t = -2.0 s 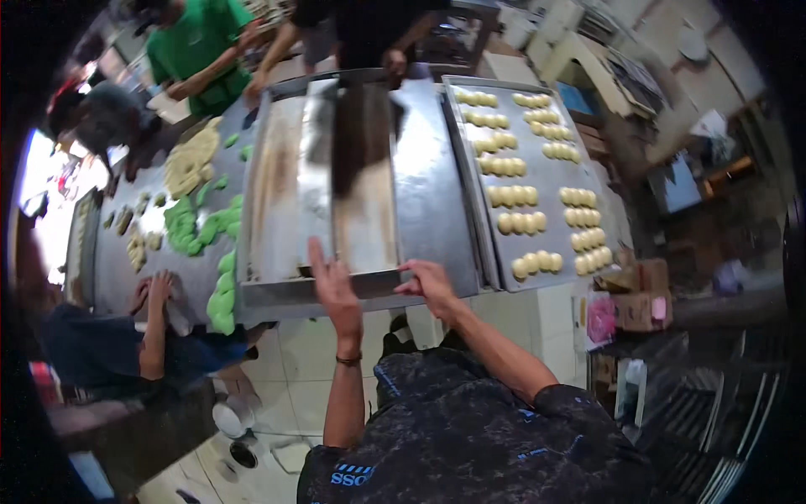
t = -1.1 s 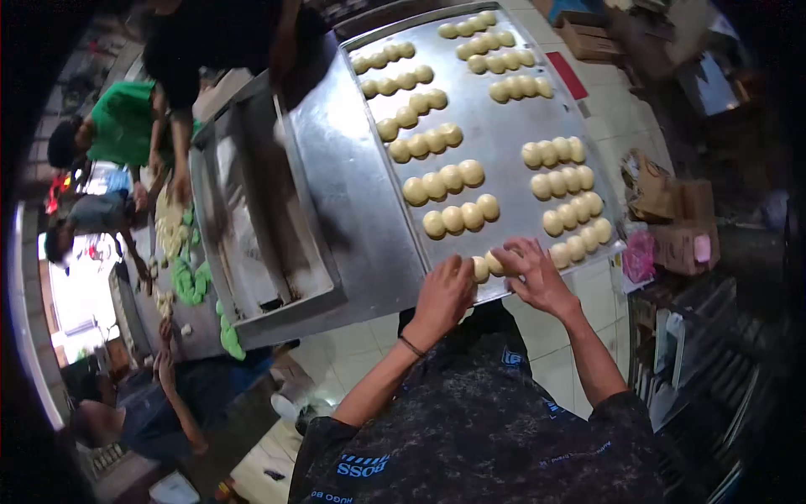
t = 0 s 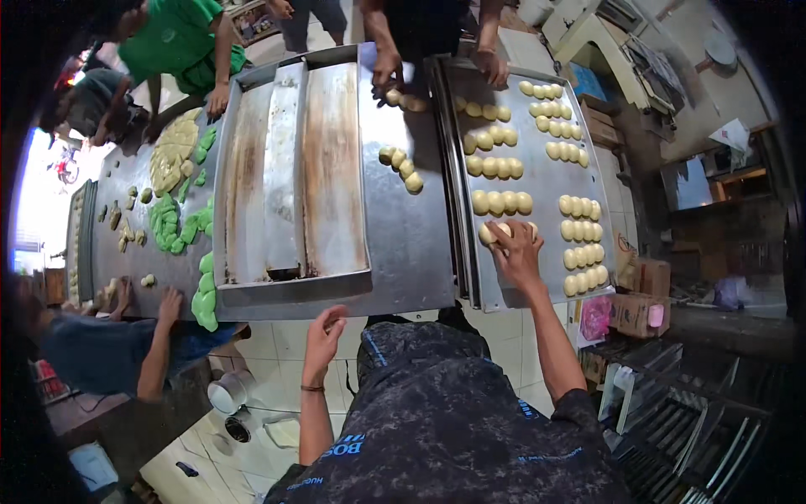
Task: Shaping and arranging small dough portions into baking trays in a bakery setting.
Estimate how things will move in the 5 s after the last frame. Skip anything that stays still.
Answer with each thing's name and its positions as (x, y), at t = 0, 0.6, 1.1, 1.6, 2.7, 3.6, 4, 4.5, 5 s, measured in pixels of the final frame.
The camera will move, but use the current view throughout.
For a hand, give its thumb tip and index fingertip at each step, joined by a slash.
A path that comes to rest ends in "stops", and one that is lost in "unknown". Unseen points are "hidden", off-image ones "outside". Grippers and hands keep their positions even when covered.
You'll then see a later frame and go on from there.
pale dough piece: (530, 232) (465, 209) (415, 193) (412, 280) (419, 234) (366, 241) (340, 245) (334, 269) (334, 269)
pale dough piece: (518, 232) (446, 210) (391, 196) (390, 199) (390, 199) (404, 223) (404, 243) (404, 269) (341, 261)
pale dough piece: (502, 232) (435, 204) (383, 184) stops
pale dough piece: (487, 233) (423, 199) (374, 176) stops
left hand: (347, 321)/(348, 307) (353, 295)/(353, 277) (292, 324)/(280, 304) (295, 318)/(283, 300) (410, 237)/(414, 224) (394, 202)/(391, 194) (343, 244)/(347, 230) (328, 263)/(332, 246) (332, 252)/(333, 242)
right hand: (509, 246)/(501, 224) (397, 179)/(403, 156) (399, 197)/(405, 184) (406, 280)/(412, 266) (417, 237)/(409, 222) (405, 228)/(411, 217) (406, 235)/(413, 206) (409, 274)/(411, 254) (356, 229)/(347, 220)

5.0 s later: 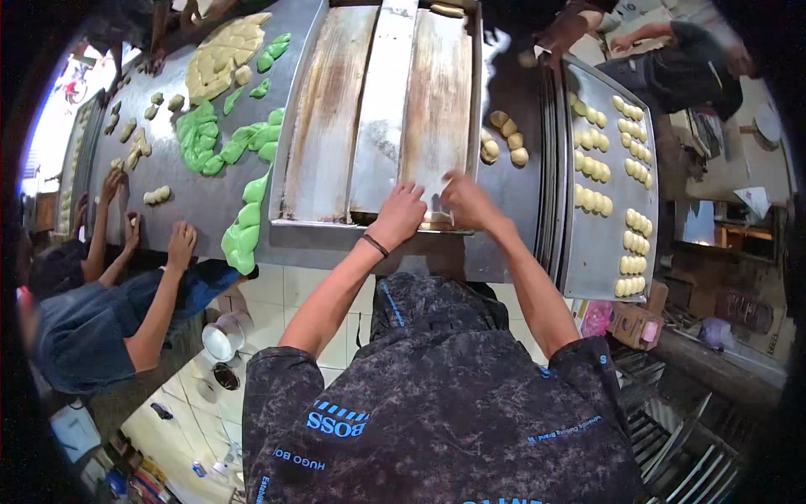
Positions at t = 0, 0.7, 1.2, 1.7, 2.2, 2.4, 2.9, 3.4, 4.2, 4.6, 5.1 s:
pale dough piece: (490, 150) (495, 236) (492, 244) (432, 206) stops
pale dough piece: (485, 137) (485, 137) (485, 137) (485, 137) (487, 156) (501, 241) (484, 215) (461, 201) (436, 191) stops
pale dough piece: (519, 156) (519, 156) (519, 156) (519, 156) (519, 156) (519, 156) (519, 156) (519, 156) (515, 214) (496, 189) (498, 228)
left hand: (421, 204)/(425, 194) (365, 233)/(374, 213) (419, 226)/(428, 209) (421, 202)/(429, 194) (430, 212)/(448, 190) (369, 222)/(378, 200) (433, 247)/(442, 228) (457, 209)/(461, 194) (395, 192)/(400, 172) (407, 185)/(413, 170) (457, 214)/(463, 196)
right hand: (455, 187)/(448, 174) (486, 243)/(503, 215) (491, 259)/(501, 240) (444, 194)/(435, 185) (494, 158)/(495, 142) (499, 254)/(501, 233) (478, 217)/(493, 192) (481, 211)/(471, 194) (519, 229)/(521, 216) (505, 158)/(522, 136) (506, 239)/(499, 224)

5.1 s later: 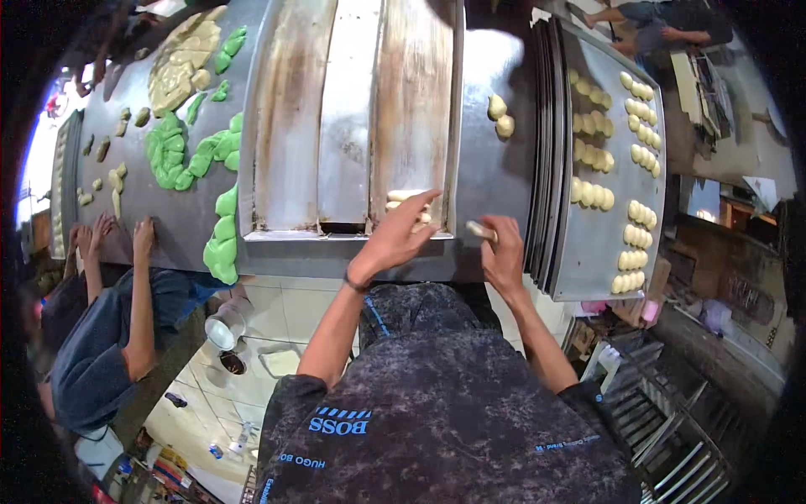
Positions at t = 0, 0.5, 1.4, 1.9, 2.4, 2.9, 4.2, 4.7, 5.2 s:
pale dough piece: (481, 231) (412, 184) stops
pale dough piece: (505, 126) (505, 126) (483, 165) (451, 190) (418, 175) stops
pale dough piece: (496, 107) (496, 107) (496, 107) (496, 107) (496, 107) hidden (413, 162) stops
left hand: (433, 221)/(440, 199) (398, 175)/(406, 159) (382, 191)/(392, 167) (443, 199)/(449, 172) (406, 179)/(411, 162) (341, 207)/(345, 178) (392, 160)/(399, 150) (377, 177)/(388, 148) (365, 207)/(371, 187)
right hand: (491, 239)/(484, 224) (449, 158)/(448, 144) (488, 133)/(507, 111) (473, 204)/(469, 183) (507, 98)/(507, 80) (475, 236)/(482, 208) (429, 155)/(426, 138) (542, 198)/(532, 174) (627, 205)/(627, 195)

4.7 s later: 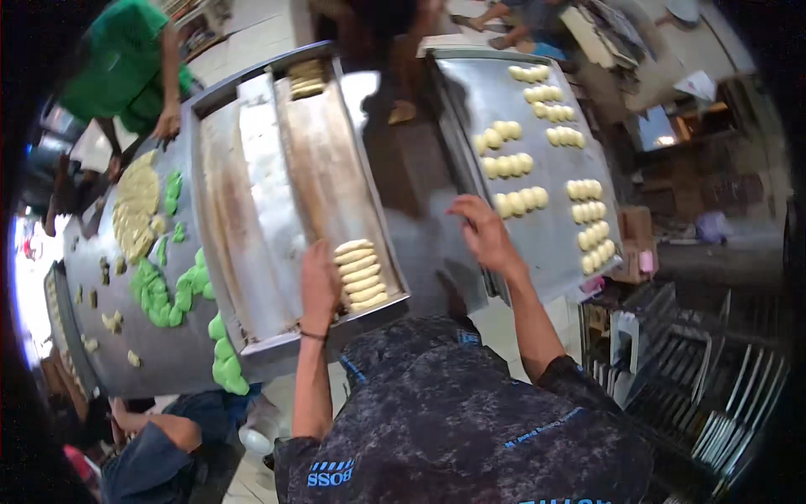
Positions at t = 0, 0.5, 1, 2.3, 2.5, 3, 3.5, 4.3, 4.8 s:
pale dough piece: (539, 198) (549, 196) (543, 170) (437, 251) (433, 236) (354, 236) (353, 237) stops
pale dough piece: (528, 200) (528, 200) (528, 200) (528, 200) (528, 200) (528, 200) (528, 200) (662, 188) (544, 218)
left hand: (329, 269)/(327, 242) (325, 300)/(323, 282) (376, 343)/(376, 328) (323, 271)/(330, 252) (341, 248)/(346, 232) (338, 241)/(338, 233) (330, 248)/(330, 241) (356, 234)/(350, 226) (342, 309)/(340, 294)
right hand: (471, 230)/(453, 213) (564, 189)/(560, 180) (552, 172)/(541, 151) (424, 272)/(427, 244) (442, 242)/(437, 230) (365, 221)/(353, 214) (414, 211)/(404, 195) (666, 195)/(672, 181) (428, 238)/(430, 211)

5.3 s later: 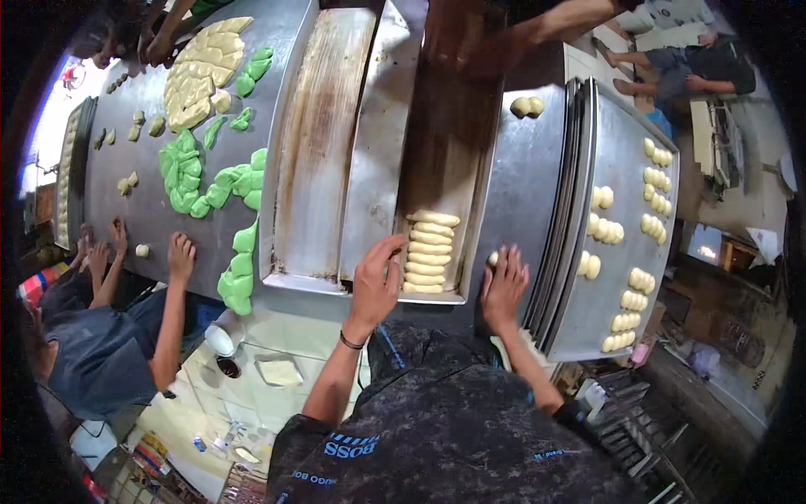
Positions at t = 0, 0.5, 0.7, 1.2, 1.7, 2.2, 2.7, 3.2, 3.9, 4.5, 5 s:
pale dough piece: (495, 258) (436, 202) (440, 206) stops
pale dough piece: (593, 267) (593, 267) (593, 267) (625, 284) (655, 301) (587, 280) (503, 258) (434, 197) (440, 199) stops
pale dough piece: (584, 263) (584, 263) (584, 263) (584, 263) (584, 263) (584, 263) (584, 263) (584, 263) (578, 267) (527, 275) (485, 280)
left hand: (398, 257)/(406, 239) (431, 217)/(441, 199) (422, 212)/(429, 197) (414, 219)/(423, 204) (454, 325)/(467, 308) (405, 351)/(413, 332) (441, 264)/(452, 240) (420, 207)/(426, 192) (457, 223)/(465, 192) (425, 346)/(430, 327) (408, 327)/(411, 307)
right hand: (488, 270)/(505, 248) (453, 216)/(444, 198) (454, 215)/(440, 202) (597, 244)/(604, 224) (647, 304)/(657, 291) (511, 184)/(525, 163) (503, 258)/(513, 236) (451, 201)/(444, 181) (575, 265)/(581, 249) (480, 246)/(490, 220) (489, 293)/(493, 274)

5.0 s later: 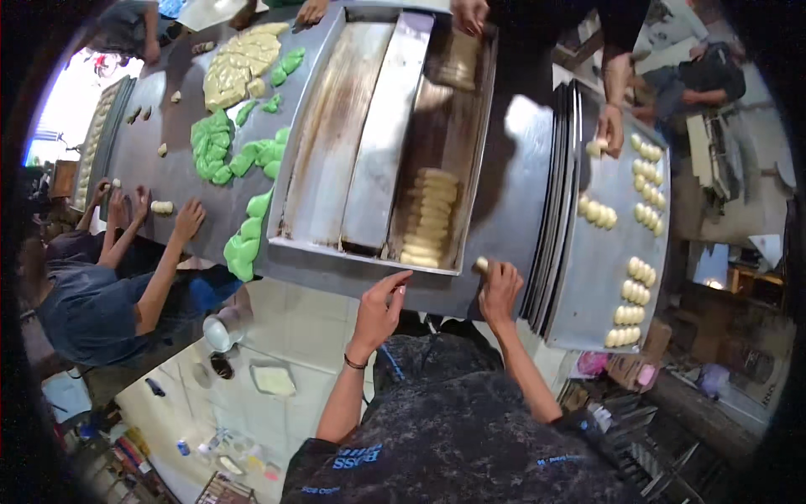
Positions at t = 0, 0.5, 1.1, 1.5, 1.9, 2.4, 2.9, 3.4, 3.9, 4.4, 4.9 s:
pale dough piece: (482, 265) (445, 148) (446, 170) stops
pale dough piece: (611, 218) (611, 218) (607, 222) (676, 237) (584, 241) (488, 246) (461, 147) (450, 165) (443, 158) stops
pale dough piece: (602, 215) (602, 215) (602, 215) (602, 215) (602, 215) (602, 215) (602, 215) (602, 215) (634, 234) (563, 229) (494, 226)
left hand: (402, 293)/(406, 273) (435, 162)/(443, 148) (448, 182)/(458, 160) (404, 254)/(409, 238) (396, 318)/(397, 300) (396, 295)/(399, 282) (443, 158)/(452, 137) (442, 186)/(451, 157) (433, 254)/(433, 223) (361, 337)/(355, 315) (403, 276)/(405, 251)
right hand: (487, 279)/(490, 260) (469, 170)/(463, 153) (607, 236)/(615, 223) (663, 246)/(673, 242) (495, 200)/(511, 177) (488, 262)/(497, 242) (475, 154)/(469, 141) (569, 180)/(572, 159) (635, 241)/(639, 232) (479, 223)/(498, 200) (484, 249)/(487, 229)

